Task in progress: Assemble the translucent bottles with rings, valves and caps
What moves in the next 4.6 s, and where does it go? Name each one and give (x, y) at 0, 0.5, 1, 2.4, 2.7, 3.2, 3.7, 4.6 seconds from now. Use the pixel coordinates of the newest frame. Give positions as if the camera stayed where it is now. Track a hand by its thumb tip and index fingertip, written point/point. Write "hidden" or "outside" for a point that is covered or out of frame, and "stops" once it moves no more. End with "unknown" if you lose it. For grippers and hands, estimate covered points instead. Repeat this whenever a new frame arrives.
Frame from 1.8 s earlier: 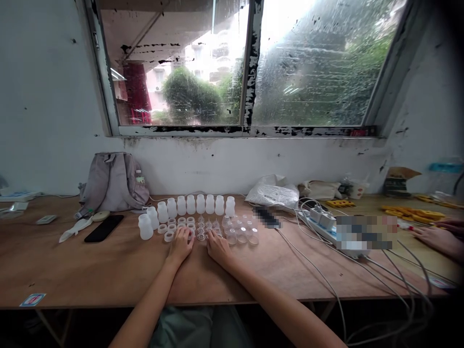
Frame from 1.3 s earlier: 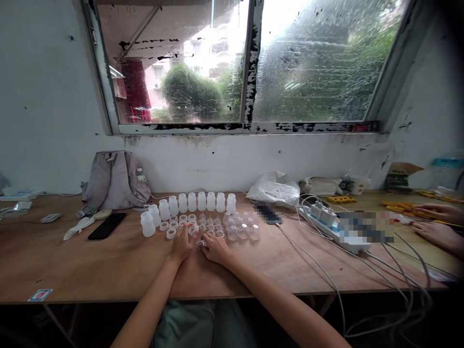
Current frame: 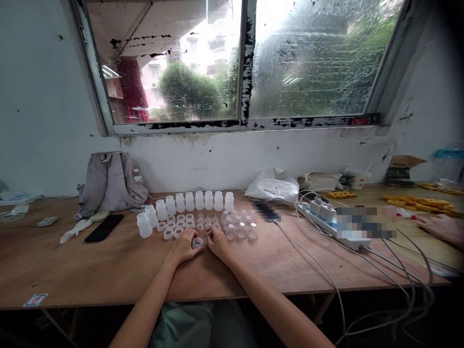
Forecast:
translucent screw ring: (197, 243) (197, 243) (204, 236) (207, 235) (208, 235) (208, 234) (205, 233) (202, 233)
clear nipple valve: (198, 241) (198, 241) (203, 233) (208, 232) (208, 232) (209, 232) (206, 231) (202, 229)
left hand: (203, 248)/(199, 239) (202, 242)/(200, 236) (201, 229)/(202, 232) (201, 240)/(207, 234) (201, 240)/(208, 235) (202, 239)/(207, 233) (201, 235)/(203, 232) (193, 233)/(199, 227)

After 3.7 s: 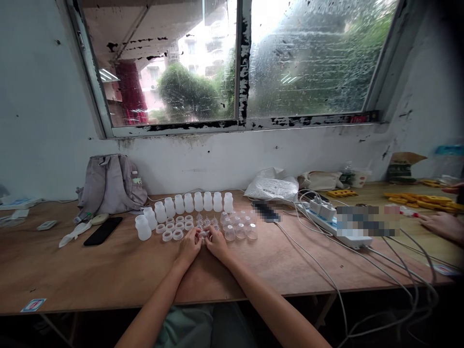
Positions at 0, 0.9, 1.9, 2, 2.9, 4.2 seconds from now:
translucent bottle: (144, 228) (144, 228) (185, 231) (187, 232) (190, 236) (194, 242)
left hand: (200, 237)/(202, 233) (191, 235)/(197, 228) (182, 237)/(185, 224) (184, 238)/(187, 225) (188, 240)/(190, 228) (187, 245)/(196, 233)
right hand: (207, 237)/(203, 233) (206, 230)/(205, 232) (207, 230)/(207, 231) (208, 230)/(208, 231) (204, 231)/(204, 232) (200, 237)/(207, 248)

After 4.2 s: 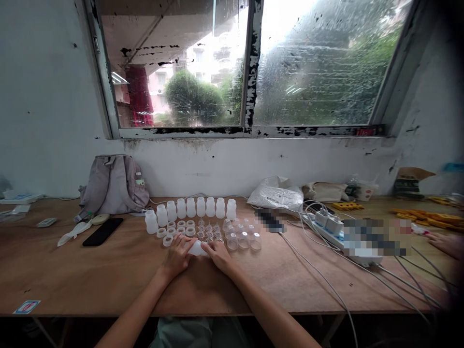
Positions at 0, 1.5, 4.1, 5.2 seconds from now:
translucent bottle: (196, 249) (195, 253) (141, 230) (142, 231)
translucent screw ring: (205, 249) (207, 250) (137, 220) (140, 221)
clear nipple valve: hidden (213, 250) (136, 215) (138, 215)
clear dome cap: (233, 243) (217, 249) (137, 217) (139, 217)
translucent screw ring: (179, 239) (179, 239) (179, 239) (190, 237)
clear nipple valve: hidden hidden (209, 240) (203, 248)
left hand: (189, 252)/(198, 240) (196, 256)/(199, 244) (146, 235)/(136, 227) (190, 239)/(191, 239)
right hand: (202, 244)/(209, 256) (222, 242)/(224, 248) (211, 246)/(206, 246) (210, 247)/(204, 240)

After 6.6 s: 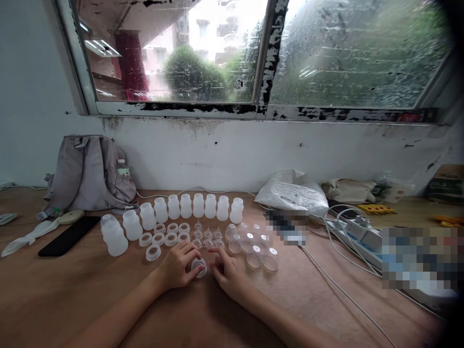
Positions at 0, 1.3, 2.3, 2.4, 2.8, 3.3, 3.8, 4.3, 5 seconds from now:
translucent bottle: (133, 225) (133, 225) (133, 225) (133, 225) (133, 225) (133, 225) (133, 222) (195, 255) (194, 252)
translucent screw ring: (199, 268) (201, 265) (209, 257) (209, 258) (211, 263) (213, 259) (211, 259) (210, 250) (211, 242)
clear nipple valve: (199, 265) (200, 259) (211, 255) (211, 255) (213, 261) (214, 257) (213, 257) (214, 249) (216, 239)
left hand: (201, 266)/(200, 261) (198, 254)/(199, 258) (202, 259)/(207, 252) (201, 262)/(206, 254) (200, 267)/(206, 258) (169, 228)/(171, 218) (144, 211)/(145, 205) (193, 257)/(199, 248) (198, 260)/(196, 237)
right hand: (215, 266)/(208, 253) (214, 269)/(206, 255) (213, 255)/(216, 257) (213, 257)/(215, 258) (215, 261)/(217, 259) (214, 255)/(211, 252) (214, 258)/(206, 255) (217, 247)/(211, 235) (217, 249)/(217, 237)

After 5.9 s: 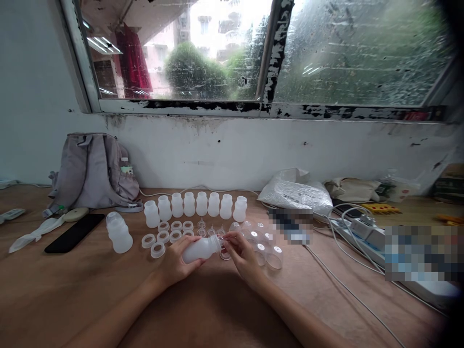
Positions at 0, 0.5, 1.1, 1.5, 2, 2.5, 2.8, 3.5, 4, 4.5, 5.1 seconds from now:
right hand: (225, 242)/(226, 240) (226, 241)/(226, 241) (227, 241)/(226, 242) (228, 239)/(228, 247) (228, 239)/(229, 247) (227, 242)/(225, 241) (227, 241)/(225, 241) (227, 244)/(225, 240) (228, 241)/(226, 240) (228, 239)/(234, 254) (226, 243)/(235, 255)

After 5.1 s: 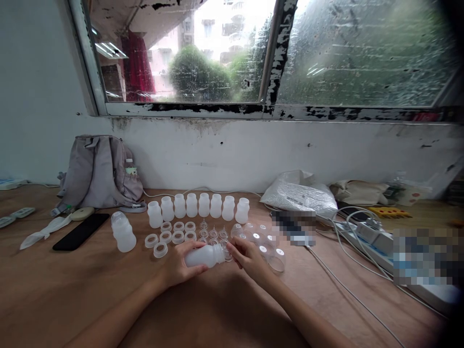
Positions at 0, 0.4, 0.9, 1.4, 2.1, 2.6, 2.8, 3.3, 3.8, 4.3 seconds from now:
clear dome cap: (262, 254) (262, 254) (262, 254) (262, 254) (262, 254) (262, 254) (262, 254) (245, 231) (225, 245) (224, 247)
left hand: (206, 267)/(209, 246) (206, 263)/(208, 246) (211, 263)/(212, 253) (212, 266)/(211, 252) (218, 271)/(217, 249) (207, 267)/(206, 240) (206, 268)/(206, 241) (206, 264)/(206, 241) stops
right hand: (227, 244)/(237, 257) (228, 244)/(230, 252) (222, 255)/(220, 245) (223, 252)/(219, 238) (224, 253)/(220, 241) (243, 232)/(241, 235) (257, 240)/(258, 242) (252, 227)/(254, 233) (233, 235)/(236, 246) (232, 240)/(234, 248)

